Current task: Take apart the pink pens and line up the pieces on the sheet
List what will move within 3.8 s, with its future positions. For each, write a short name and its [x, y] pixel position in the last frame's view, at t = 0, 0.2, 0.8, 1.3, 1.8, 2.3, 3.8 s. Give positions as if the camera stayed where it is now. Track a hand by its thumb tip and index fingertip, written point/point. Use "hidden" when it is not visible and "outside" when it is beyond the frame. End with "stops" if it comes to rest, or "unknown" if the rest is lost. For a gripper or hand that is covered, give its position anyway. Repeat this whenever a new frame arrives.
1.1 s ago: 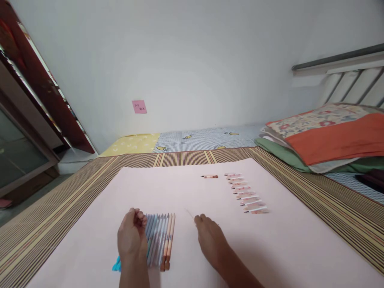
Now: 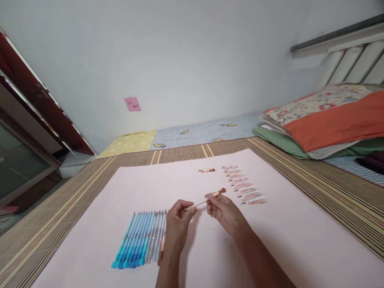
pink pen barrel: [198, 204] [198, 204] [194, 206] stops
pink pen cap with brown figure topper: [218, 193] [217, 193] [215, 196] [214, 197] [215, 198] [217, 198] [216, 201]
left hand: [195, 207]/[192, 206] [195, 208]/[193, 203] [185, 200]/[190, 216] [185, 199]/[191, 211] [185, 199]/[189, 209] [186, 202]/[183, 207] [191, 206]/[190, 206]
right hand: [209, 195]/[206, 198] [207, 195]/[204, 199] [203, 198]/[201, 201] [203, 198]/[201, 202] [204, 198]/[202, 200] [209, 195]/[207, 198] [223, 184]/[222, 187]

